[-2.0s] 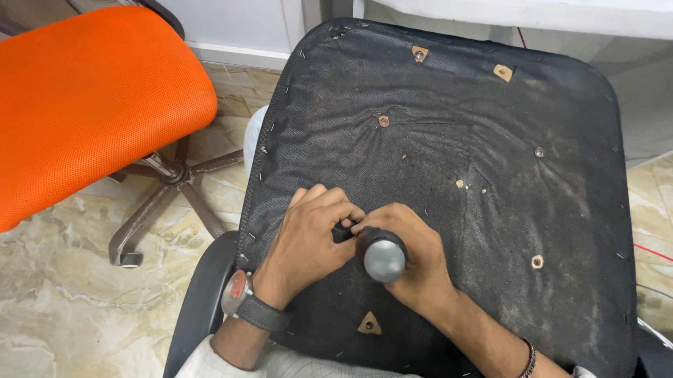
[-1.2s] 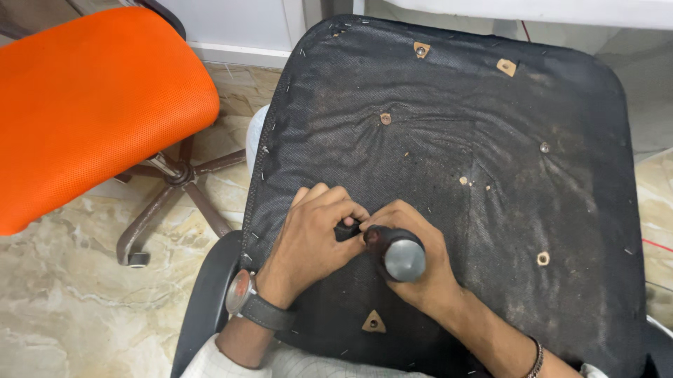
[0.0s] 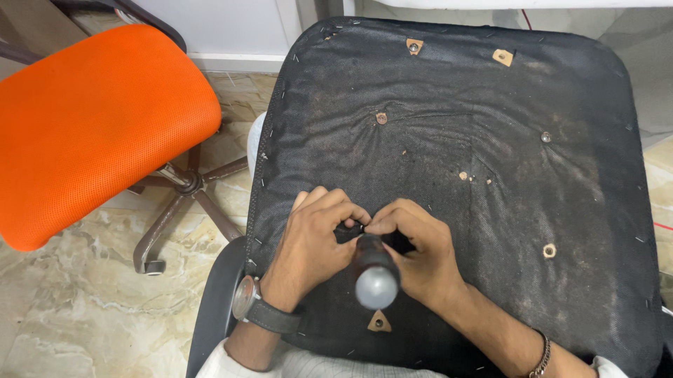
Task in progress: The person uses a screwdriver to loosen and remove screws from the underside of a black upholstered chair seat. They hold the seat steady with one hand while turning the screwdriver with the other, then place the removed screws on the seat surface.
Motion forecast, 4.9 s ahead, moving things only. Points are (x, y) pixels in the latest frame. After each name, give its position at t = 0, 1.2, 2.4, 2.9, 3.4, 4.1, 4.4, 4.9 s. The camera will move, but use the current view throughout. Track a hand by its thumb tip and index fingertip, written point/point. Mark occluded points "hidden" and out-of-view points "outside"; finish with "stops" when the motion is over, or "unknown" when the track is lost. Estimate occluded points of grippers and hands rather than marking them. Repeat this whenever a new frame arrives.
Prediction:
red and black screwdriver with silver cap: (372, 269) (393, 222) (408, 228) (390, 219) (443, 209) (489, 205) stops
right hand: (362, 245)/(374, 231) (369, 234)/(369, 228) (367, 234)/(384, 232) (365, 235)/(373, 224) (383, 223)/(384, 216) (410, 197)/(417, 190) stops

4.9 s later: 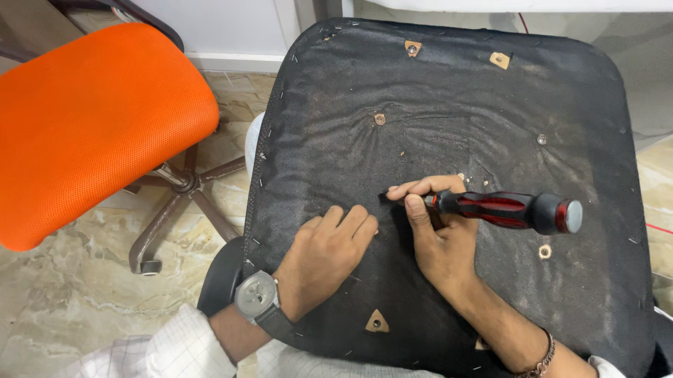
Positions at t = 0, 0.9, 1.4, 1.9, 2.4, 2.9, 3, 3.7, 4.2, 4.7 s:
red and black screwdriver with silver cap: (486, 207) (482, 211) (482, 211) (458, 190) (485, 173) (456, 52) (450, 44) (431, 57) (430, 55) (425, 54)
left hand: (361, 240)/(365, 228) (373, 235)/(360, 225) (378, 212)/(356, 220) (339, 165)/(319, 172) (369, 147)/(369, 124) (386, 128)/(386, 118) (387, 131)/(385, 120) (382, 119)/(374, 117) stops
right hand: (410, 198)/(416, 191) (408, 197)/(414, 191) (411, 196)/(416, 192) (394, 207)/(405, 189) (426, 179)/(439, 169) (413, 72)/(429, 69) (411, 70)/(427, 67) (389, 91)/(406, 62) (392, 90)/(402, 96) (391, 92)/(397, 99)

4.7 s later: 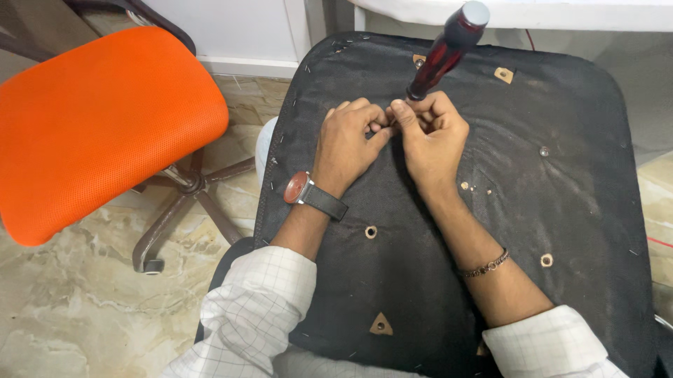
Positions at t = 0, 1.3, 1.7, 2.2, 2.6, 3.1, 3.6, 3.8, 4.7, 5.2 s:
red and black screwdriver with silver cap: (433, 68) (432, 69) (428, 61) (439, 73) (419, 64) (419, 53) (441, 62) (416, 60) (434, 60) (427, 72)
right hand: (399, 103)/(405, 110) (394, 109)/(404, 117) (399, 109)/(399, 110) (394, 111)/(399, 112) (392, 113)/(394, 110) (399, 108)/(393, 107) (399, 108)/(403, 113) (396, 111)/(390, 112) (401, 107)/(393, 107) (393, 110)/(403, 103)

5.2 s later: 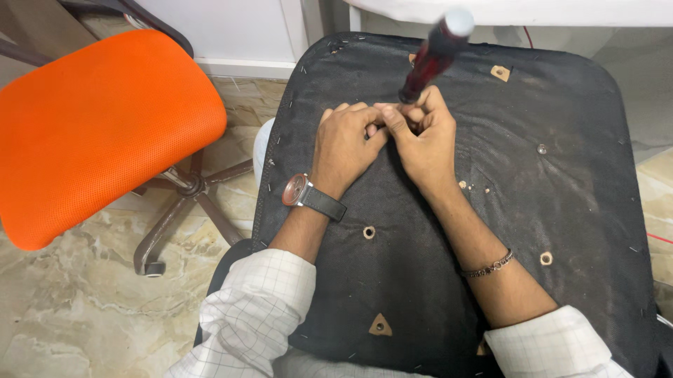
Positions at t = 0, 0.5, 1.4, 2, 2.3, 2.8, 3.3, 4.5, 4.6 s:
red and black screwdriver with silver cap: (424, 70) (409, 76) (421, 70) (421, 71) (405, 67) (428, 68) (436, 67) (435, 74) (424, 75)
right hand: (390, 109)/(400, 101) (384, 111)/(392, 121) (394, 108)/(393, 113) (392, 107)/(395, 112) (391, 110)/(386, 109) (397, 110)/(394, 106) (397, 107)/(402, 104) (391, 114)/(394, 113) (390, 116)/(388, 116)

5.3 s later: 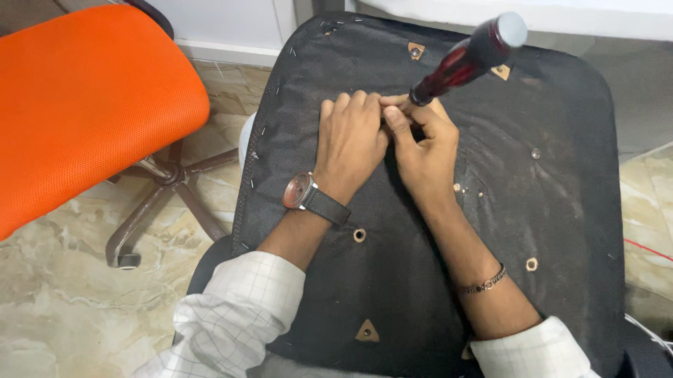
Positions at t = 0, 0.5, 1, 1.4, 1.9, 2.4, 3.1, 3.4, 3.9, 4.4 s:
red and black screwdriver with silver cap: (447, 76) (478, 68) (491, 103) (476, 117) (490, 139) (446, 137) (425, 159) (418, 159) (427, 161) (449, 164)
left hand: (385, 119)/(378, 112) (394, 122)/(384, 110) (401, 118)/(387, 111) (397, 126)/(383, 117) (406, 128)/(391, 123) (385, 136)/(374, 132) (386, 144)/(372, 136) (386, 143)/(372, 135) (389, 143)/(378, 134) (407, 144)/(394, 134)
right hand: (389, 109)/(388, 102) (402, 102)/(400, 107) (407, 109)/(402, 116) (399, 116)/(396, 119) (408, 125)/(403, 124) (389, 135)/(386, 135) (383, 145)/(381, 140) (381, 144)/(378, 138) (382, 145)/(379, 137) (401, 145)/(396, 137)

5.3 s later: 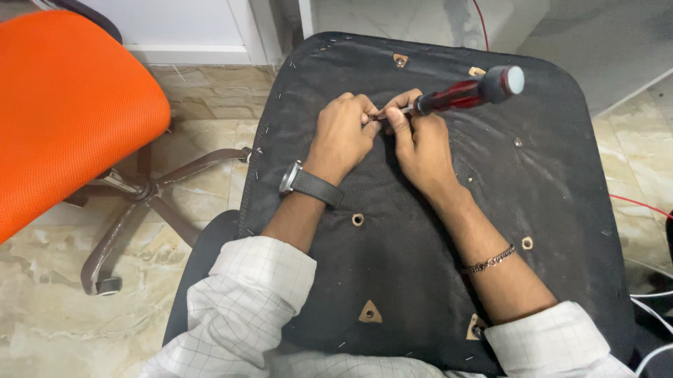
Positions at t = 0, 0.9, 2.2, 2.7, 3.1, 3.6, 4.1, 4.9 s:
red and black screwdriver with silver cap: (447, 100) (420, 78) (439, 79) (418, 91) (436, 72) (370, 49) (392, 101) (353, 106)
left hand: (375, 125)/(372, 113) (373, 126)/(370, 116) (391, 122)/(386, 117) (386, 121)/(381, 115) (382, 118)/(379, 108) (375, 115)/(370, 110) (352, 159)/(343, 152) (315, 167)/(307, 161)
right hand: (389, 106)/(390, 111) (376, 113)/(379, 113) (401, 101)/(397, 109) (387, 106)/(387, 113) (388, 96)/(394, 103) (375, 98)/(385, 102) (356, 133)/(362, 136) (314, 143)/(321, 148)

